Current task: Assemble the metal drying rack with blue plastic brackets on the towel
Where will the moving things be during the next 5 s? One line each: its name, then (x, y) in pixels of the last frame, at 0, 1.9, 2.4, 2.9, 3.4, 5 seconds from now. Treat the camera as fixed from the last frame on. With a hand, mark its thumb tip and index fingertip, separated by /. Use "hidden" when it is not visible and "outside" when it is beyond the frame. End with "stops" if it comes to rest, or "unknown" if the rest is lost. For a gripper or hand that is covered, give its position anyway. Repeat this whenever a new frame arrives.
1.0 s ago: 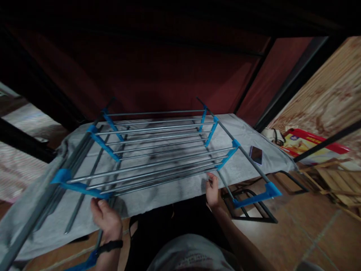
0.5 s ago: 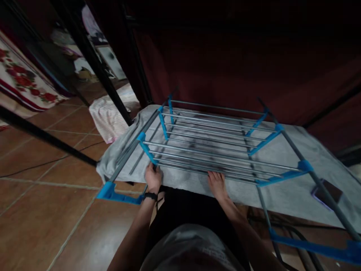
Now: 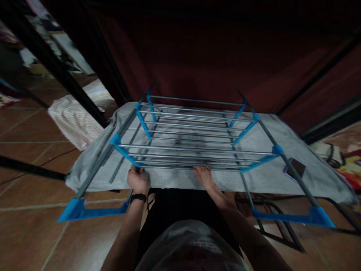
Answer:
metal drying rack with blue brackets: (191, 147) (192, 137) (197, 140) stops
left hand: (143, 169)/(142, 168) (147, 153)/(146, 154) (146, 156)/(145, 155) (147, 156)/(146, 155) (146, 156)/(143, 152) (142, 152)/(132, 145)
right hand: (195, 171)/(193, 169) (248, 153)/(250, 153) (246, 156)/(248, 156) stops

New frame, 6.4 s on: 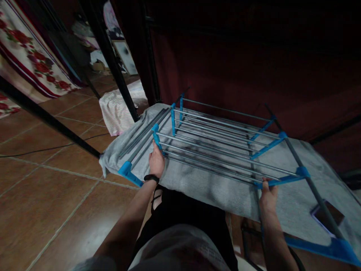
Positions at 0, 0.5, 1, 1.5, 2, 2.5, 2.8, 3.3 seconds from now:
left hand: (161, 152)/(154, 142) (162, 150)/(162, 149) (165, 146)/(163, 146) (166, 145)/(164, 145) (166, 145)/(165, 145) (163, 154)/(157, 150) (162, 198)/(167, 197) (130, 170)/(132, 167)
right hand: (265, 183)/(267, 180) (264, 181)/(268, 179) (272, 177)/(277, 176) (272, 177)/(279, 178) (270, 176)/(276, 177) (263, 186)/(273, 184) (236, 196)/(239, 189) (232, 197)/(233, 188)

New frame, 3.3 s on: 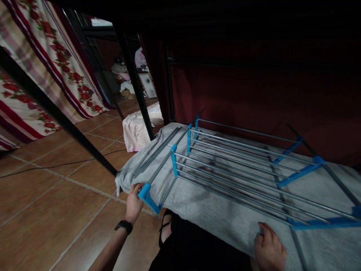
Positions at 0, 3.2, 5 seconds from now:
metal rod: hidden (232, 264) (212, 250)
right hand: (260, 236)/(259, 223) (263, 269)/(255, 262) outside

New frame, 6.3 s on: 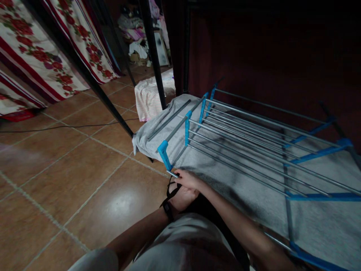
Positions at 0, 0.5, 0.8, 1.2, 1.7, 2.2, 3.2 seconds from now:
left hand: (194, 191)/(200, 190) (166, 173)/(166, 170) (172, 168)/(173, 164) (171, 169)/(172, 164) (171, 171)/(173, 167) (170, 171)/(173, 166) (172, 172)/(174, 168)
right hand: (176, 180)/(172, 176) (173, 179)/(168, 172) (174, 179)/(168, 172) (175, 179)/(169, 171) (178, 175)/(172, 167) (178, 178)/(171, 169) unknown

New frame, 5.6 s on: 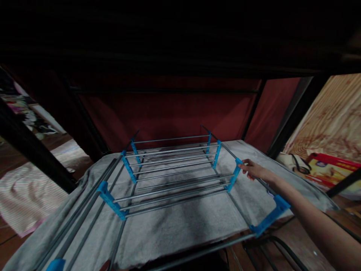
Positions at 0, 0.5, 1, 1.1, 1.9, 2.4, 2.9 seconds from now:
metal drying rack with blue brackets: (178, 183) (177, 182) (175, 174) stops
metal rod: (195, 256) (195, 255) (186, 238) (186, 238) (185, 237) (184, 239) (181, 237)
right hand: (237, 166)/(240, 166) (236, 167)/(240, 169) (230, 160)/(234, 162) (229, 160)/(232, 162) (228, 161)/(232, 162) (228, 161)/(233, 163) (229, 157)/(227, 151)

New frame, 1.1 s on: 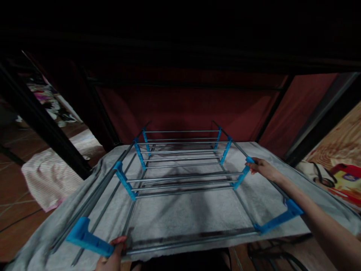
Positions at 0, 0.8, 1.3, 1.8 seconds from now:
right hand: (244, 164)/(247, 166) (243, 165)/(247, 166) (243, 165)/(248, 167) (245, 161)/(243, 154)

